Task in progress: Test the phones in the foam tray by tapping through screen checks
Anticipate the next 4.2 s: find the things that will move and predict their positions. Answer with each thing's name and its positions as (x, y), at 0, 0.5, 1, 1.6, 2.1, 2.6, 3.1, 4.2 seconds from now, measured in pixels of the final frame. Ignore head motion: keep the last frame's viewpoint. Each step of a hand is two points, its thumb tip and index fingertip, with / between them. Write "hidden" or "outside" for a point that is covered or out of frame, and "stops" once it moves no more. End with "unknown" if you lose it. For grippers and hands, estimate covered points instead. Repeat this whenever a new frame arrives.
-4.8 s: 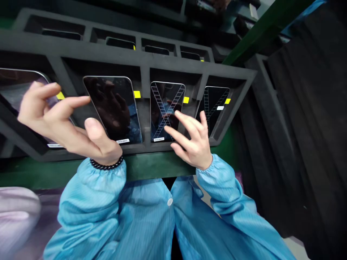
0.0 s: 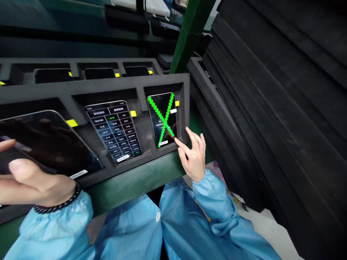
black foam tray holding four phones: (84, 137) (84, 137) (121, 127) (119, 124) stops
right hand: (179, 147)/(173, 139) (189, 129)/(193, 114) (198, 120)/(211, 106) (132, 140)/(118, 125) (129, 135)/(119, 124) (118, 159)/(98, 141) (118, 152)/(103, 130) (109, 138)/(88, 104)

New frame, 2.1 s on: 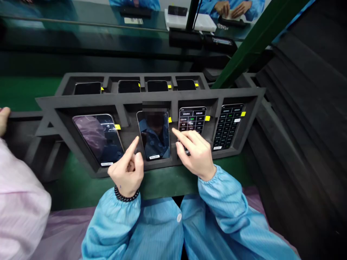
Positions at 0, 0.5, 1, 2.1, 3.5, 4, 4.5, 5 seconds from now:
left hand: (137, 152)/(136, 138) (126, 156)/(131, 146) (125, 156)/(133, 147) (125, 157)/(132, 148) (147, 155)/(149, 137) (143, 163)/(144, 144) (151, 171)/(154, 152) (136, 178)/(135, 154)
right hand: (178, 142)/(172, 131) (163, 160)/(154, 141) (166, 154)/(160, 134) (168, 142)/(168, 116) (167, 146)/(159, 133) (163, 153)/(156, 141) (170, 164)/(164, 157) (163, 167)/(156, 161)

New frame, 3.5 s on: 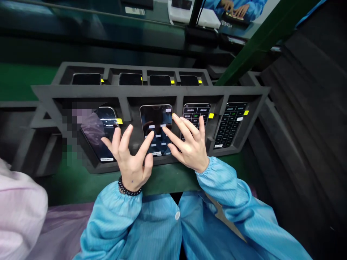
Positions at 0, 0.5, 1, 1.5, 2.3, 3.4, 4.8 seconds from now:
left hand: (150, 151)/(152, 132) (145, 159)/(147, 140) (153, 167)/(157, 148) (138, 174)/(138, 149) (136, 171)/(135, 148) (130, 170)/(132, 148) (129, 169)/(131, 148)
right hand: (170, 143)/(163, 128) (165, 150)/(159, 137) (173, 161)/(166, 154) (165, 163)/(158, 158) (168, 135)/(166, 115) (157, 133)/(150, 117) (166, 128)/(162, 113)

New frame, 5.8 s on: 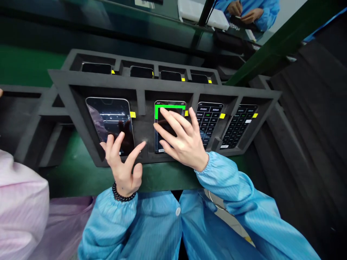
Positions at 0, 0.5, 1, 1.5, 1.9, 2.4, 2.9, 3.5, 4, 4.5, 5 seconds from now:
right hand: (161, 139)/(155, 125) (159, 163)/(154, 153) (166, 163)/(161, 152) (185, 128)/(181, 114) (184, 145)/(180, 134) (181, 159)/(176, 154) (182, 156)/(177, 150) (162, 151)/(156, 133) (168, 145)/(158, 127) (179, 141)/(160, 121) (183, 161)/(179, 149)

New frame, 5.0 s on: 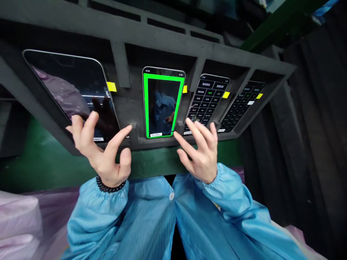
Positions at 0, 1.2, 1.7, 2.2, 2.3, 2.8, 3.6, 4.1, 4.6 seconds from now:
black foam tray holding four phones: (185, 101) (186, 107) (170, 106) (153, 106) stops
left hand: (128, 151)/(129, 127) (54, 132)/(70, 104) unknown
right hand: (180, 146)/(175, 133) (257, 122)/(264, 109) (248, 129)/(263, 107) (227, 121)/(240, 96) (217, 122)/(223, 96) (152, 106)/(145, 75) (134, 133)/(124, 113) (124, 157)/(116, 141) (112, 100)/(96, 70)

